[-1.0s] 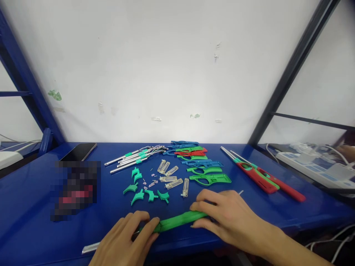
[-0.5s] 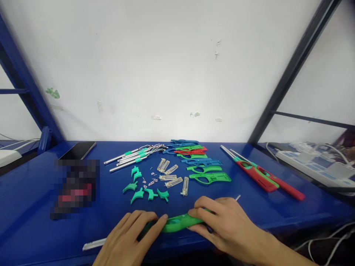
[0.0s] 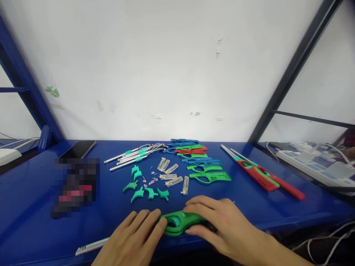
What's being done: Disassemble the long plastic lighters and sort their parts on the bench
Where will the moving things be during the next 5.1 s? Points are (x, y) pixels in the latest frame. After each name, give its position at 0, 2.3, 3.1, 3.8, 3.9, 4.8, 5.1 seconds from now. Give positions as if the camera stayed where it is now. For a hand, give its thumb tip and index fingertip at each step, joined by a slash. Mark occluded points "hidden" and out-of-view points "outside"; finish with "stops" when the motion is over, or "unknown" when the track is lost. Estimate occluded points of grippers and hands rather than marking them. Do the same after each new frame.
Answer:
green lighter body shell: (179, 226) hidden (182, 224) (183, 224) (182, 224) (176, 219) (176, 219)
green lighter cover half: (182, 219) (217, 192) stops
teal plastic trigger: (175, 221) (180, 207) (181, 172) stops
clear fuel tank: hidden (194, 214) (192, 216) (189, 212) (190, 212) (176, 200) (173, 184)
metal lighter barrel with teal collar: (102, 243) hidden (112, 228) (114, 231) (114, 231) (115, 237) (115, 237)
small screwdriver: (233, 202) (213, 217) (212, 216) (216, 221) (217, 221) (203, 208) (197, 186)
right hand: (189, 230)/(183, 217) (183, 213)/(190, 215) (191, 219)/(187, 210) (196, 212)/(190, 209) (197, 210)/(190, 208) (184, 199)/(176, 197) (180, 182)/(175, 181)

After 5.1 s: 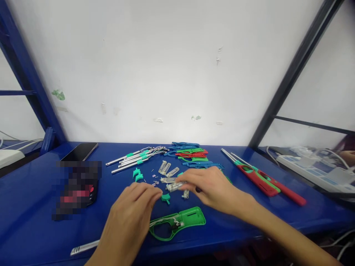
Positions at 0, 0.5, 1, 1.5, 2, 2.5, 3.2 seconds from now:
green lighter body shell: (177, 222) (177, 222) (177, 222) (177, 222) (177, 223) (176, 221) (185, 219)
teal plastic trigger: (181, 175) (181, 175) (180, 174) (140, 174) stops
clear fuel tank: (175, 187) (172, 172) stops
metal lighter barrel with teal collar: (93, 245) (93, 245) (93, 245) (93, 245) (142, 227) (148, 220) (99, 218)
small screwdriver: (199, 190) (208, 174) (215, 163) (177, 156) (191, 184) (210, 224) (240, 210)
left hand: (156, 192)/(161, 194) (151, 175)/(152, 175) (136, 172)/(138, 176) (133, 176)/(131, 191) (138, 229)/(146, 219) (137, 214)/(141, 224) (161, 203)/(165, 206)
right hand: (182, 185)/(177, 184) (172, 167)/(170, 165) (182, 176)/(185, 173) (143, 181)/(148, 177) (147, 185)/(156, 182) (192, 227)/(187, 218) (191, 231)/(187, 218)

